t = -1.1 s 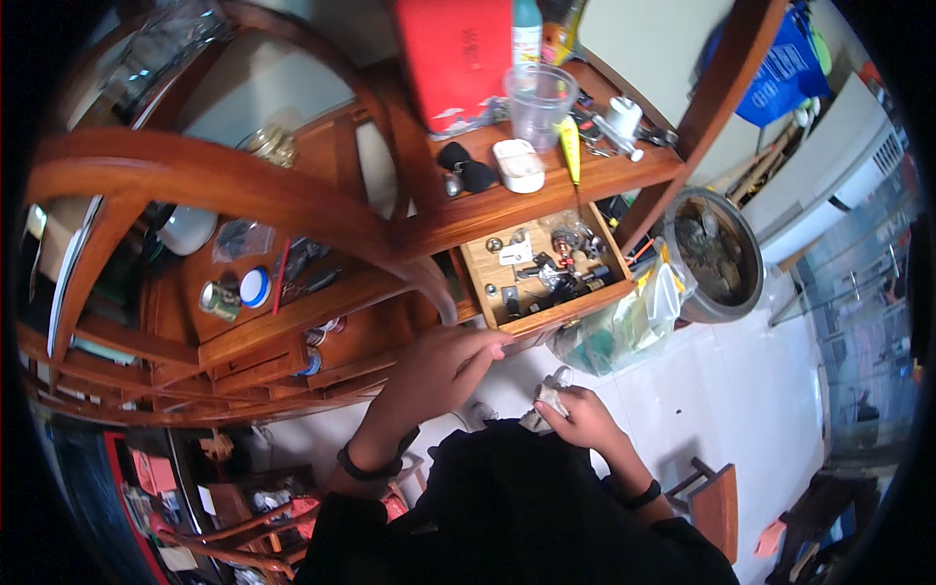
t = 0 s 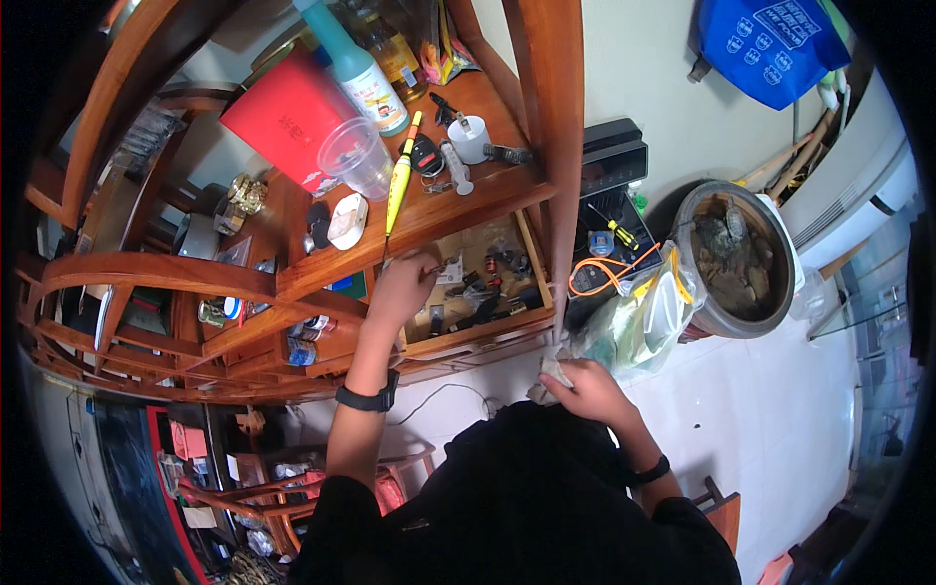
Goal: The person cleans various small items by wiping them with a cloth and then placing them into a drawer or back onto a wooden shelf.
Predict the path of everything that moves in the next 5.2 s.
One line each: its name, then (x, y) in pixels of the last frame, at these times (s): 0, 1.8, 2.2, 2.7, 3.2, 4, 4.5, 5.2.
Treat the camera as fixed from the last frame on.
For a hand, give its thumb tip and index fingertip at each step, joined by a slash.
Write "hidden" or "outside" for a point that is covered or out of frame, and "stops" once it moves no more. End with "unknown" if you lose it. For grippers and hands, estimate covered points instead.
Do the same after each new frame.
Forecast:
gray-white wiping cloth: (551, 376) (593, 354) (594, 344) (584, 349) (591, 355) (600, 352) (607, 346) (585, 350)
left hand: (434, 275)/(432, 262) (560, 343)/(559, 326) (575, 353)/(575, 335) (565, 355)/(568, 337) (565, 361)/(571, 343) (574, 363)/(581, 349) (585, 357)/(581, 335) (556, 349)/(561, 332)
right hand: (547, 380)/(554, 378) (620, 340)/(599, 322) (583, 364)/(573, 343) (580, 368)/(577, 349) (588, 368)/(585, 347) (596, 366)/(591, 347) (602, 349)/(596, 338) (580, 359)/(575, 343)

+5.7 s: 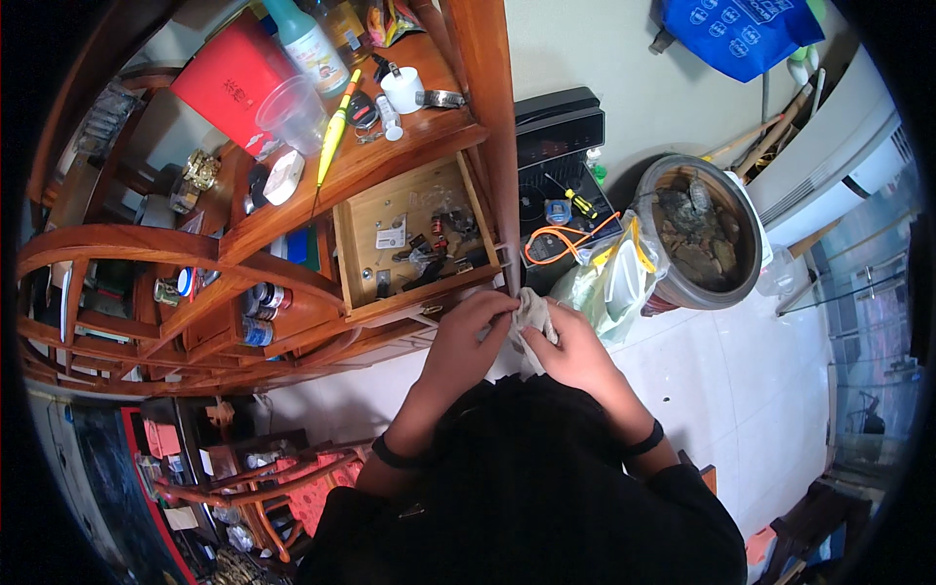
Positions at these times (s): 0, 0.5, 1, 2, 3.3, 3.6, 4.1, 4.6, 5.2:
gray-white wiping cloth: (531, 320) (538, 328) (548, 327) (550, 316) (587, 329) (497, 331) (537, 330) (506, 320) (480, 353)
left hand: (507, 315)/(511, 300) (513, 329)/(518, 315) (519, 337)/(527, 307) (516, 303)/(518, 286) (400, 245)/(398, 241) (406, 238)/(408, 228) (431, 305)/(437, 296) (516, 356)/(502, 301) (474, 366)/(474, 339)
right hand: (529, 330)/(525, 313) (533, 348)/(528, 329) (541, 340)/(537, 319) (545, 315)/(535, 307) (598, 313)/(586, 305) (507, 295)/(488, 289) (537, 319)/(522, 316) (504, 338)/(495, 334) (574, 259)/(572, 255)

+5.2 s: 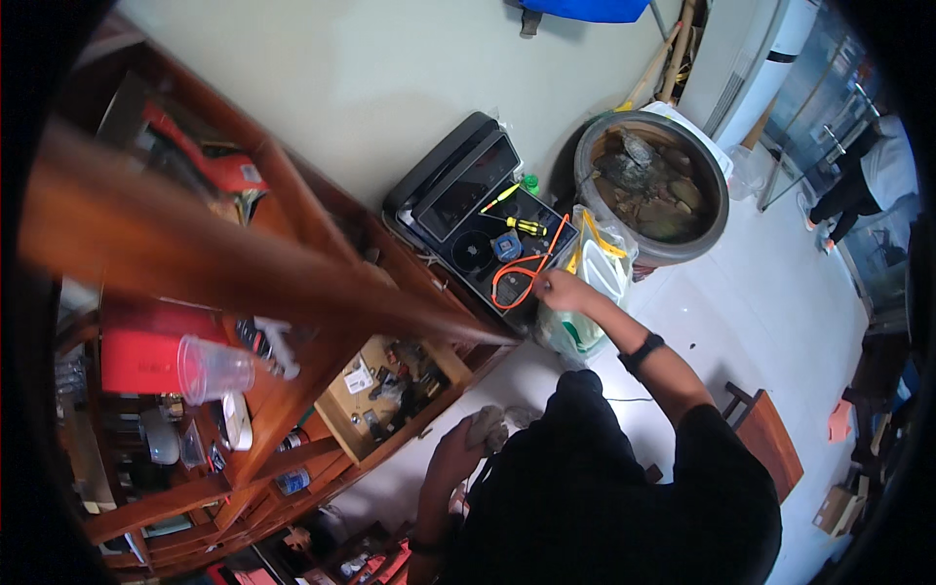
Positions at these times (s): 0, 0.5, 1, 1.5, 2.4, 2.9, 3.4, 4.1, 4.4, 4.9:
gray-white wiping cloth: (490, 429) (522, 454) (539, 441) (542, 427) (481, 491) (454, 510) (444, 514) (530, 428) (526, 412) (506, 427)
yellow fishing float: (503, 195) (518, 223) (533, 254) (548, 286) (300, 539) (205, 436) (208, 443) stops
left hand: (489, 444)/(480, 417) (531, 463)/(519, 451) (546, 449)/(530, 439) (550, 440)/(538, 427) (490, 504)/(471, 486) (464, 524)/(450, 507) (455, 511)/(439, 495) (351, 370)/(344, 356) (326, 320)/(317, 310) (389, 438)/(383, 436)
right hand: (540, 294)/(536, 290) (502, 220)/(498, 210) (519, 209)/(511, 204) (565, 300)/(562, 285) (309, 535)/(295, 529) (196, 440)/(195, 421) (461, 534)/(417, 517) (548, 441)/(523, 412) (550, 420)/(521, 393) (529, 436)/(493, 418)

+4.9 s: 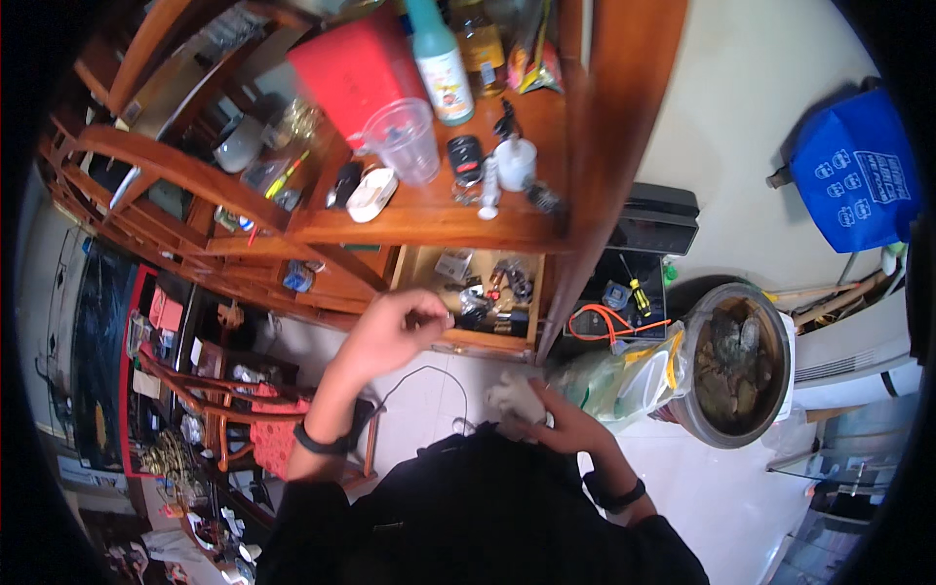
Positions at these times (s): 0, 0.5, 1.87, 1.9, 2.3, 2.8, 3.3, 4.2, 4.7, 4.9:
gray-white wiping cloth: (515, 405) (443, 386) (429, 409) (431, 405) (434, 392) (440, 391) (442, 395) (442, 399) (461, 393) (460, 392)
small silver metal nut: (443, 319) (422, 411) (390, 414) (392, 411) hidden hidden hidden hidden hidden hidden
left hand: (443, 327)/(440, 321) (426, 415)/(419, 407) (397, 427)/(391, 420) (398, 423)/(393, 415) (407, 404)/(410, 391) (410, 398)/(411, 386) (422, 400)/(420, 402) (407, 381)/(416, 388) (436, 404)/(436, 390) (428, 395)/(431, 383)
right hand: (523, 427)/(512, 390) (457, 413)/(445, 376) (454, 407)/(428, 394) (451, 407)/(427, 392) (444, 398)/(433, 380) (446, 393)/(437, 376) (444, 404)/(439, 383) (449, 398)/(450, 392) (464, 382)/(458, 379) (462, 391)/(459, 386)

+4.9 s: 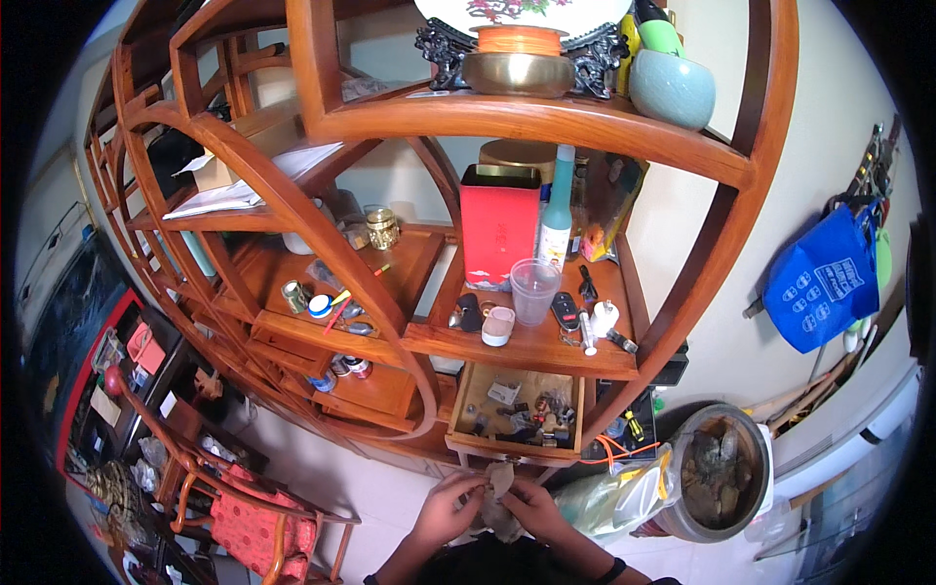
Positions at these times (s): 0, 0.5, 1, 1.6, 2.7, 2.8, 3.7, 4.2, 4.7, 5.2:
gray-white wiping cloth: (499, 497) (506, 507) (506, 507) (514, 503) (528, 536) (528, 536) (515, 525) (527, 523) (539, 496) (516, 500)
small silver metal nut: hidden hidden hidden (538, 377) (543, 351) stops
left hand: (482, 495)/(486, 485) (492, 505)/(495, 492) (493, 505)/(496, 490) (523, 393)/(526, 375) (490, 373)/(492, 359) (491, 372)/(491, 359) (534, 410)/(548, 365) (530, 411)/(543, 373) (514, 492)/(521, 479) (505, 494)/(509, 487)
right hand: (502, 496)/(496, 493) (508, 501)/(502, 501) (510, 497)/(506, 500) (527, 498)/(523, 502) (533, 527)/(519, 526) (533, 528)/(519, 528) (528, 517)/(515, 518) (542, 515)/(527, 511) (561, 483)/(539, 472) (527, 504)/(515, 494)

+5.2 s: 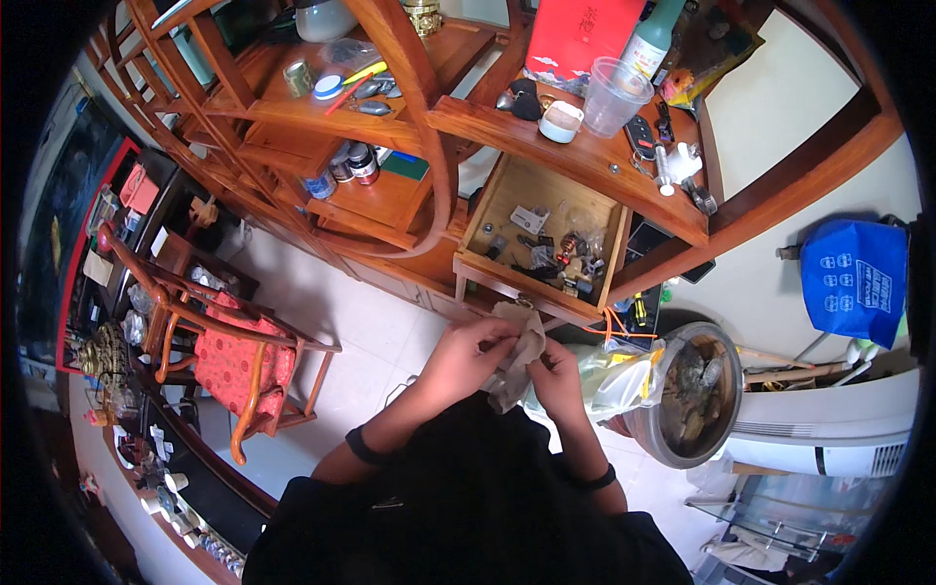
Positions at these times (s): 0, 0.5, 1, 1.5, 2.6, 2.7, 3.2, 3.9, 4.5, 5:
gray-white wiping cloth: (516, 351) (529, 373) (513, 373) (526, 376) (528, 371) (527, 373) (525, 364) (533, 366) (543, 363) (531, 371)
left hand: (508, 342)/(514, 333) (526, 356)/(533, 343) (508, 347)/(514, 337) (516, 359)/(521, 347) (525, 363)/(529, 346) (524, 363)/(526, 347) (523, 363)/(526, 348) (587, 163)/(586, 146) (589, 225)/(591, 215) (518, 227)/(526, 225)
right hand: (527, 359)/(517, 344) (545, 353)/(529, 349) (527, 359)/(516, 361) (536, 359)/(526, 363) (540, 359)/(528, 361) (541, 360)/(535, 360) (537, 360)/(533, 358) (551, 365)/(545, 362) (559, 363)/(549, 362) (547, 371)/(538, 369)

